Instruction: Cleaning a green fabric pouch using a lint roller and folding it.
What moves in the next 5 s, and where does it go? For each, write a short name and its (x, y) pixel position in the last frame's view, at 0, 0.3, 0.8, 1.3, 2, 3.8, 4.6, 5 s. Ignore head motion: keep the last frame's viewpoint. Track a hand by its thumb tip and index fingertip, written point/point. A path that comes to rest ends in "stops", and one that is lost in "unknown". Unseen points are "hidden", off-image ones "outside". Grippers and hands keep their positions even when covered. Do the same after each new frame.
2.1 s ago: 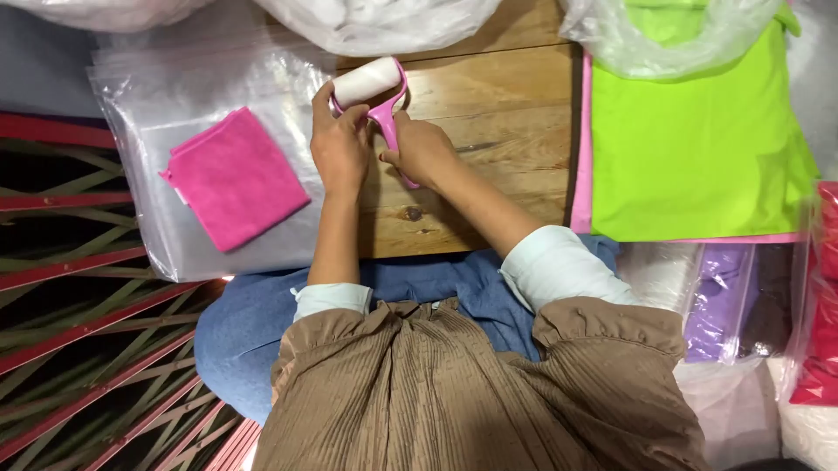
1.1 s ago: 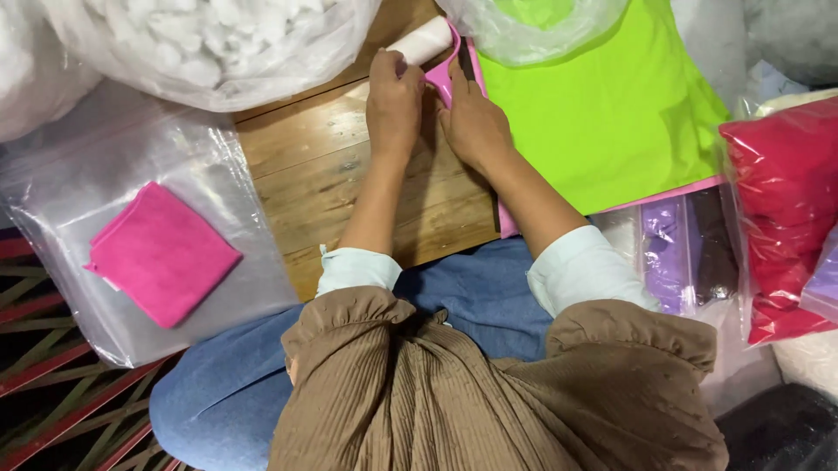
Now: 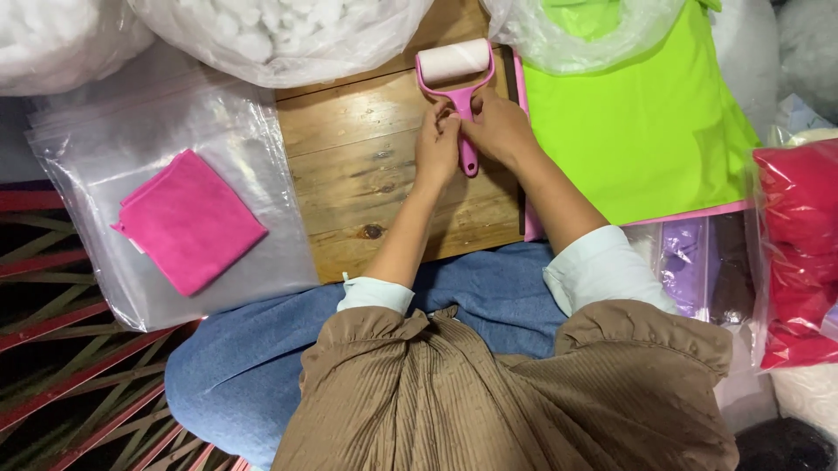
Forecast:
pink lint roller: (458, 85) (457, 67) (459, 36) (461, 19) stops
green fabric pouch: (631, 120) (631, 120) (631, 120) (631, 120) (631, 120) (626, 103) (499, 360) (348, 329)
crumpled translucent plastic bag: (585, 31) (585, 31) (585, 31) (575, 16) (560, 15) outside stops
left hand: (454, 116)/(449, 102) (458, 107)/(458, 77) (493, 91)/(492, 64) (549, 40)/(568, 22) (553, 72)/(550, 47) outside (161, 340)/(181, 304) outside
right hand: (456, 118)/(473, 108) (466, 104)/(470, 96) (522, 72)/(524, 74) (627, 60)/(649, 3) (618, 62)/(616, 14) (678, 5)/(679, 7) (834, 215)/(820, 216) (719, 88)/(727, 86)

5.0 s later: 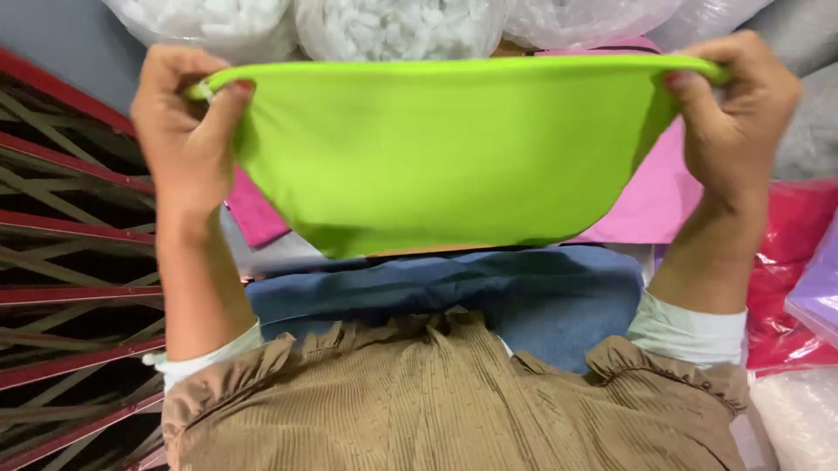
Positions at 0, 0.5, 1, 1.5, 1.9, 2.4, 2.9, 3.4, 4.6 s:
pink lint roller: (502, 73) (502, 73) (502, 73) (502, 73) (502, 73) (502, 73) (502, 73) (508, 73) (468, 130)
green fabric pouch: (452, 150) (432, 176) (426, 169) (423, 170) (431, 181) (424, 172) (422, 171) (415, 173) (424, 185)
left hand: (243, 81)/(226, 78) (320, 111)/(327, 113) (420, 155)/(405, 132) (418, 136)/(401, 116) (427, 163)/(415, 141) (522, 153)/(528, 128) (497, 121)/(494, 128) (500, 108)/(494, 94) (438, 171)/(421, 145)
right hand: (670, 68)/(675, 67) (522, 86)/(524, 84) (428, 152)/(437, 129) (430, 138)/(438, 113) (468, 168)/(465, 151) (538, 135)/(536, 128) (530, 126)/(529, 121) (519, 110)/(512, 105) (480, 169)/(474, 161)

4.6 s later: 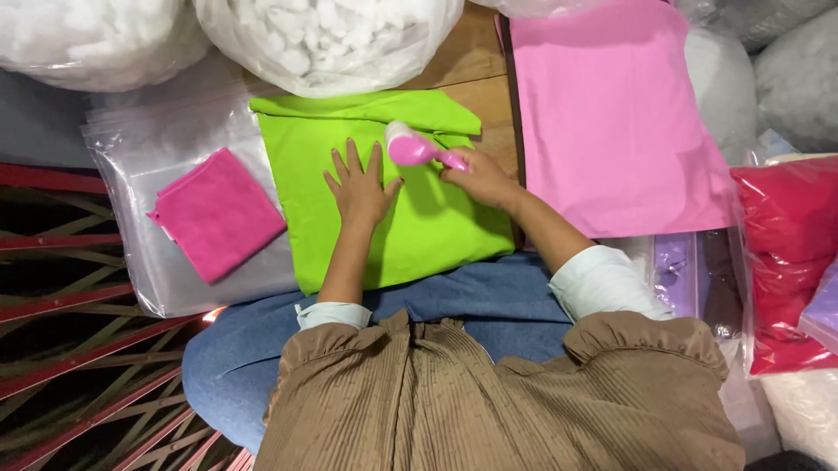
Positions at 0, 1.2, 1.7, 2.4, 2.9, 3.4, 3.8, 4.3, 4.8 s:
pink lint roller: (419, 149) (399, 134) (399, 134) (369, 225) (456, 220) (477, 258) (527, 240) (506, 223) (468, 179)
green fabric pouch: (386, 196) (389, 172) (395, 156) (385, 187) stops
left hand: (399, 180)/(377, 149) (375, 143)/(341, 102) (362, 119)/(338, 96) (351, 238)/(334, 205) (354, 246)/(336, 209) (372, 233)/(351, 206) (392, 235)/(362, 205) (377, 246)/(356, 219) (368, 219)/(345, 196)
right hand: (445, 178)/(439, 166) (451, 124)/(449, 100) (457, 104)/(457, 78) (408, 218)/(407, 193) (498, 222)/(494, 201) (518, 251)/(509, 232) (557, 237)/(550, 217) (532, 215)/(525, 195) (501, 172)/(492, 158)

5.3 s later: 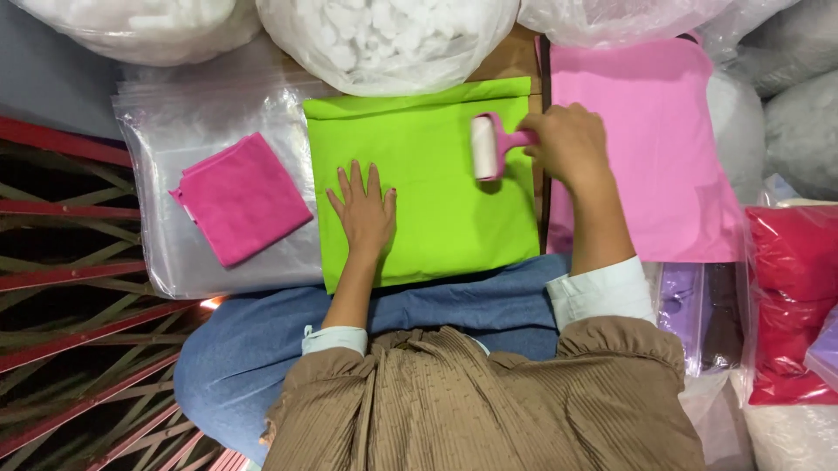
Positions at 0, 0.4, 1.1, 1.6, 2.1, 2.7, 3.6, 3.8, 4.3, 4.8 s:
pink lint roller: (499, 144) (525, 117) (460, 174) (469, 216) (467, 247) (481, 260) (515, 217) (456, 246) (491, 244) (479, 241)
green fabric pouch: (424, 183) (417, 175) (414, 176) (417, 181) (414, 181) (414, 181) (416, 164) (412, 161) (416, 170) (422, 186)
left hand: (391, 187)/(374, 165) (374, 158)/(355, 132) (393, 157)/(375, 132) (395, 197)/(376, 172) (387, 231)/(372, 206) (396, 234)/(382, 210) (426, 194)/(412, 166) (416, 200)/(402, 174) (405, 231)/(384, 203) (396, 242)/(377, 216)
right hand: (525, 153)/(521, 131) (534, 127)/(539, 112) (494, 174)/(487, 159) (508, 221)/(502, 203) (503, 255)/(495, 235) (515, 271)/(508, 250) (543, 232)/(538, 211) (492, 254)/(484, 235) (527, 255)/(521, 233) (514, 248)/(505, 229)

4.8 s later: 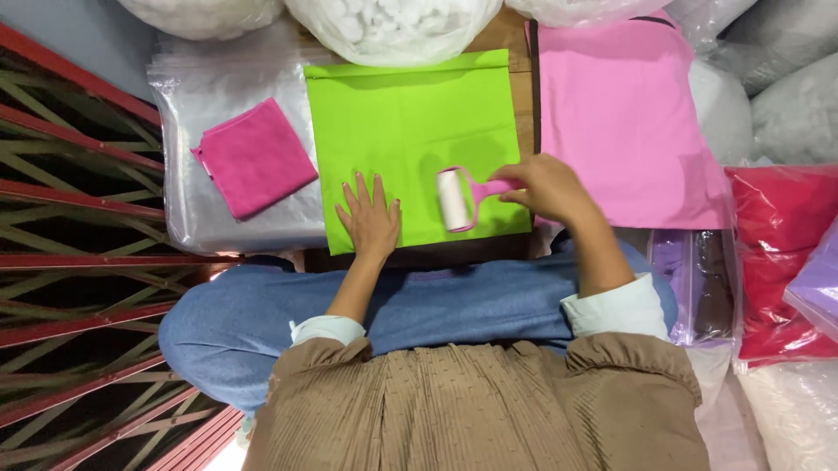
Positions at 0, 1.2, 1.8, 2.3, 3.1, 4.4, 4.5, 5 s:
pink lint roller: (470, 195) (440, 124) (451, 167) (489, 138) (530, 111) (454, 112) (477, 113) (482, 160)
green fabric pouch: (419, 150) (415, 153) (430, 190) (427, 184) (427, 168) (421, 158) stops
left hand: (394, 202)/(377, 179) (394, 133)/(376, 111) (402, 184)/(396, 165) (404, 157)/(393, 138) (379, 139)/(358, 118) (399, 117)/(385, 94) (400, 139)/(386, 117) (412, 173)/(399, 150)
right hand: (502, 197)/(494, 182) (473, 127)/(468, 113) (482, 164)/(474, 152) (524, 137)/(517, 123) (546, 116)/(543, 98) (486, 117)/(482, 103) (508, 119)/(504, 105) (513, 165)/(508, 149)

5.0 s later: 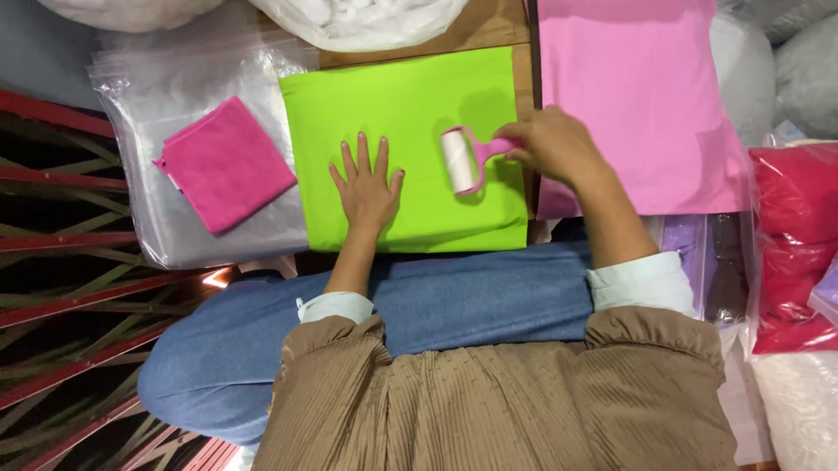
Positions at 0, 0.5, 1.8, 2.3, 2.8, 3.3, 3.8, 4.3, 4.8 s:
pink lint roller: (475, 156) (457, 193) (608, 97) (608, 97) (608, 97) (608, 97) (608, 97) (608, 97) (590, 88)
green fabric pouch: (409, 150) (401, 135) (398, 138) (412, 148) (504, 185) (468, 139) (409, 108) (400, 119) (400, 119)
left hand: (399, 169)/(383, 143) (394, 161)/(375, 134) (496, 158)/(514, 148) (488, 151)/(501, 147) (368, 167)/(357, 155) (236, 84)/(212, 61) (272, 36)/outside (357, 192)/(345, 166) (372, 171)/(354, 142)
right hand: (510, 158)/(504, 139) (490, 192)/(483, 174) (535, 173)/(544, 170) (540, 205)/(540, 192) (773, 157)/(756, 150) outside outside (609, 142)/(641, 117) (607, 108)/(622, 100)

